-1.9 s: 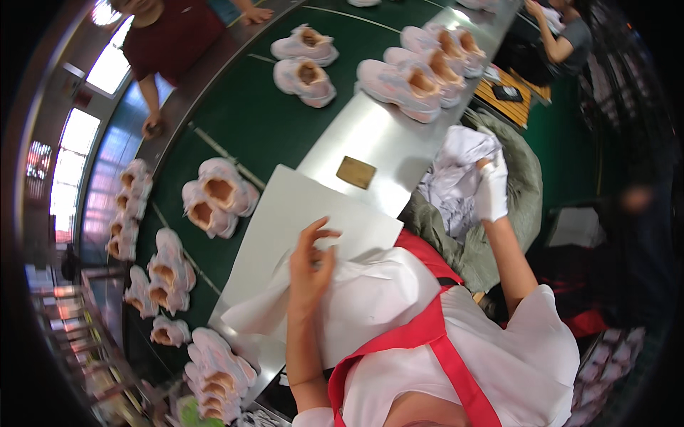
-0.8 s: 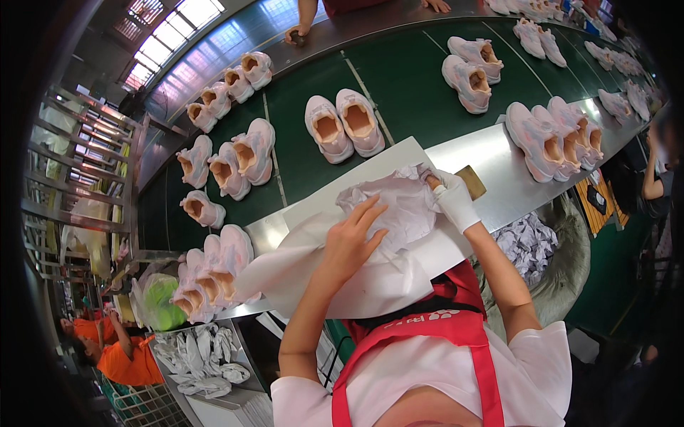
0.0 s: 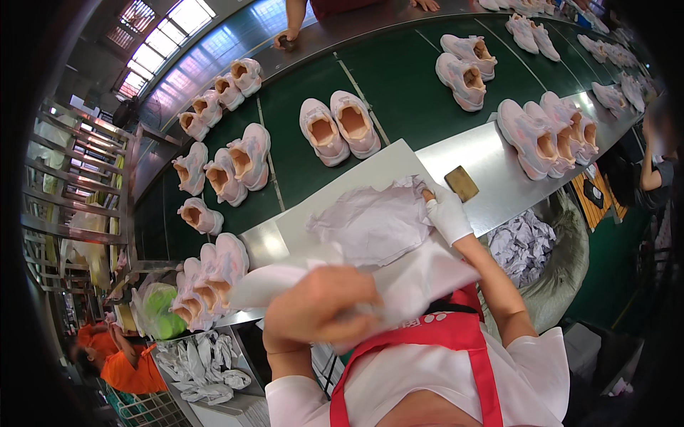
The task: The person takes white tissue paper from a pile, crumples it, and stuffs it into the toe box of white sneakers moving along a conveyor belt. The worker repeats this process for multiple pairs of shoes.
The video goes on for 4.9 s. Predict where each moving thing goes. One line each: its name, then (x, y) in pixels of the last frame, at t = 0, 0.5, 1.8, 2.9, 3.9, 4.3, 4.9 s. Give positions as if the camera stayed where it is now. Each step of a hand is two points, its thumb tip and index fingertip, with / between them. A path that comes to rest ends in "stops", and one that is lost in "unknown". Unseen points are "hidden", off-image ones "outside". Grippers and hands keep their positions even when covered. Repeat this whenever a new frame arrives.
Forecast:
white paper sheet: (363, 283) (364, 258) (368, 277) (336, 309) (326, 272) (354, 219) (342, 251)
crumpled tissue paper: (372, 222) (398, 202) (401, 240) hidden hidden hidden hidden
crumpled tissue paper: hidden hidden (557, 224) (343, 182) hidden hidden hidden
left hand: (371, 307)/(368, 297) (375, 202)/(372, 194) (384, 225)/(392, 194) (350, 251)/(334, 252) (282, 197)/(275, 168) (373, 254)/(339, 209) (295, 193)/(352, 189)
right hand: (425, 193)/(421, 189) (424, 212)/(419, 203) (552, 224)/(557, 222) (369, 184)/(363, 176) (323, 259)/(307, 198) (341, 211)/(343, 179) (356, 301)/(355, 299)

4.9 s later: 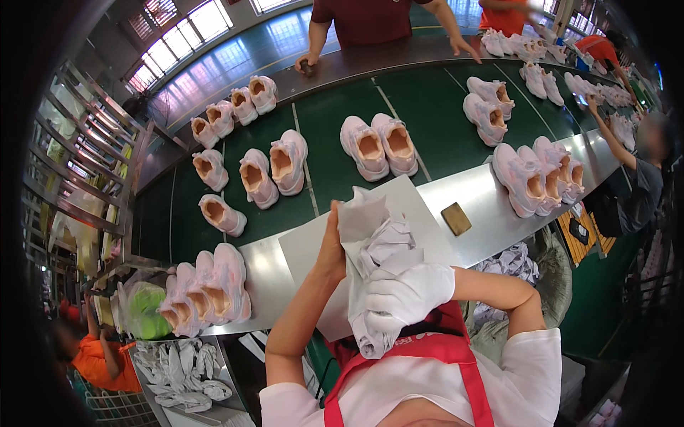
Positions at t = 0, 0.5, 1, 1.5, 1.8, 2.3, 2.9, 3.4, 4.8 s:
white paper sheet: (374, 262) (387, 231) (374, 211) (373, 193) (427, 147) hidden hidden hidden (369, 138)
white and pink sneaker: (222, 215) (222, 215) (222, 215) (222, 215) (222, 215) (222, 215) (222, 215) (219, 207) (180, 224)
white and pink sneaker: (258, 178) (258, 178) (258, 178) (258, 178) (258, 178) (258, 178) (258, 178) (258, 178) (217, 197)
white and pink sneaker: (287, 161) (287, 161) (287, 161) (287, 161) (287, 161) (287, 161) (287, 161) (287, 161) (242, 181)
left hand: (334, 205)/(380, 209) (359, 228)/(379, 211) (363, 193)/(359, 193) (357, 162)/(363, 176) (391, 125)/(391, 120) (389, 131)/(391, 131) (393, 130)/(390, 122) (246, 212)/(229, 192) (250, 195)/(242, 183)
right hand: (386, 307)/(386, 304) (378, 245)/(384, 211) (367, 247)/(381, 191) (379, 224)/(388, 187) (428, 174)/(439, 161) (385, 157)/(391, 155) (397, 133)/(401, 127) (410, 141)/(409, 123) (391, 140)/(396, 133)

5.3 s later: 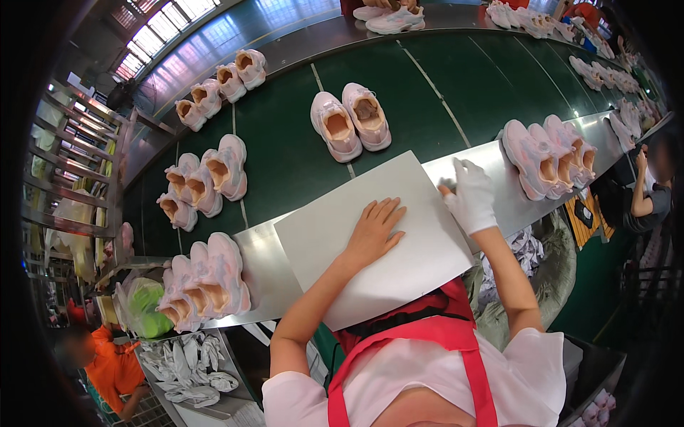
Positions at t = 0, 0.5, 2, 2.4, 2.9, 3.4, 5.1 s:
white paper sheet: (369, 243) (369, 243) (376, 256) (377, 275) (424, 299) (420, 299) (445, 312)
crumpled tissue paper: hidden hidden (495, 264) (537, 257) (506, 247) (438, 226) hidden
small brown block: (448, 188) (428, 198) (448, 211) stops
left hand: (399, 228)/(402, 207) (394, 220)/(402, 205) (370, 225)/(374, 224) (376, 231)/(379, 226) (442, 255)/(445, 247) (427, 248)/(434, 244) (403, 311)/(410, 302)
right hand: (441, 186)/(451, 161) (431, 201)/(434, 191) (508, 267)/(510, 268) (534, 265)/(538, 261) (435, 256)/(439, 248) (424, 262)/(422, 253) (424, 212)/(422, 187)

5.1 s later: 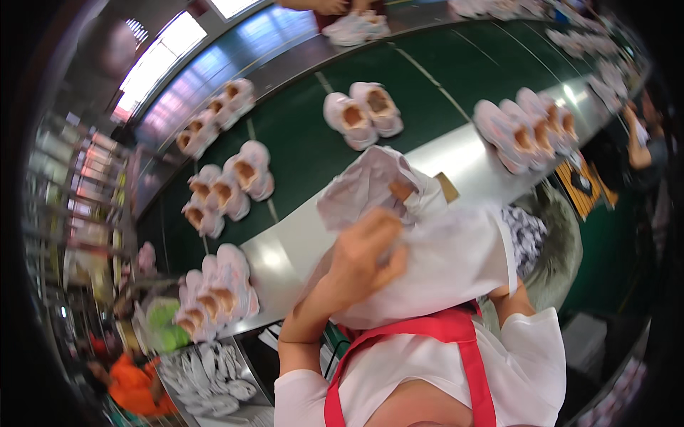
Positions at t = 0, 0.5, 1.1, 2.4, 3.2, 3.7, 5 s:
white paper sheet: (433, 262) (317, 231) (338, 233) (335, 212) (322, 194) (382, 106) hidden
crumpled tissue paper: (369, 184) (274, 174) hidden hidden hidden hidden hidden
white and pink sneaker: (349, 120) (349, 120) (349, 120) (349, 120) (349, 120) (360, 111) (365, 118)
left hand: (391, 263)/(395, 253) (269, 199)/(263, 197) (349, 223)/(298, 182) (334, 209)/(328, 192) (299, 159)/(316, 161) (355, 98)/(349, 89) (362, 102)/(356, 91)
right hand: (403, 179)/(398, 158) (411, 167)/(409, 125) (333, 239)/(327, 199) (342, 221)/(335, 184) (329, 222)/(326, 183) (396, 125)/(402, 113) (374, 102)/(373, 93)

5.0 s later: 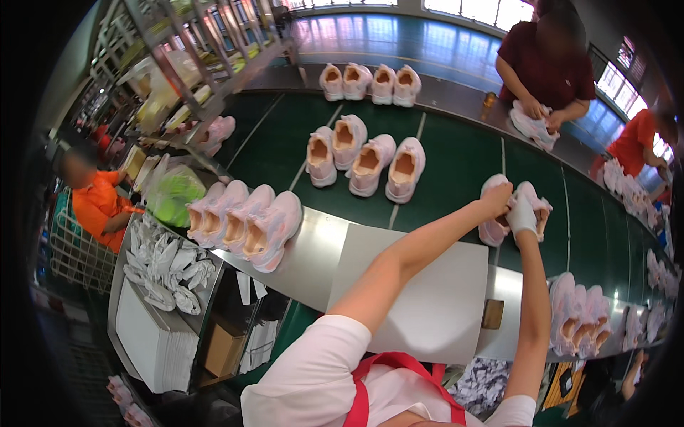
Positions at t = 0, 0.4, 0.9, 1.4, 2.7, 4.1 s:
white paper sheet: (417, 299) (417, 299) (417, 299) (417, 299) (388, 281) (358, 298)
small brown block: (493, 314) (493, 314) (473, 292) hidden (454, 295) (453, 292)
white and pink sneaker: (321, 156) (319, 152) (313, 162) (267, 143) (286, 141) (286, 141)
white and pink sneaker: (348, 140) (347, 138) (344, 161) (288, 144) (312, 144) (312, 144)
left hand: (507, 201)/(510, 189) (352, 150)/(349, 144) (347, 180)/(332, 161) (325, 127)/(315, 116) (424, 289)/(429, 287) (423, 292)/(438, 284)
right hand: (509, 205)/(514, 198) (491, 272)/(497, 251) (469, 294)/(471, 276) (492, 305)/(501, 296) (450, 300)/(453, 292) (492, 391)/(504, 383)

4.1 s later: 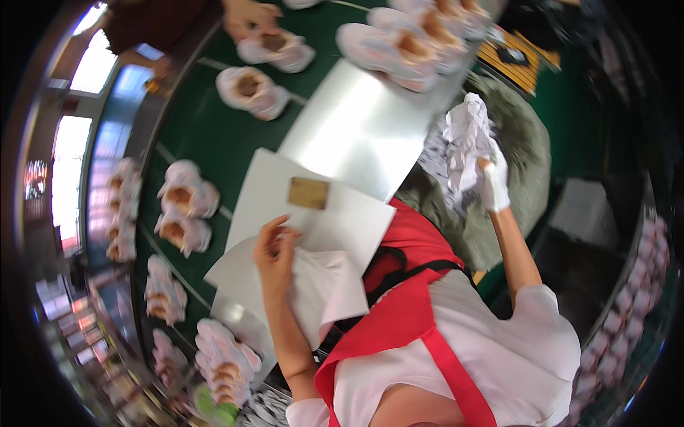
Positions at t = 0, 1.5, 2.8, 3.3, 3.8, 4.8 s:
white paper sheet: (299, 286) (295, 285) (290, 323) (266, 229) (283, 281) (231, 261)
crumpled tissue paper: (467, 139) (240, 211) hidden hidden hidden hidden
left hand: (291, 237)/(287, 217) (229, 265)/(235, 268) (197, 317)/(198, 289) (306, 274)/(267, 237) (214, 247)/(243, 228) (209, 261)/(206, 260)
right hand: (473, 163)/(471, 143) (257, 197)/(257, 187) (275, 321)/(241, 277) (246, 246)/(241, 217) (303, 321)/(284, 334) (247, 288)/(211, 261)

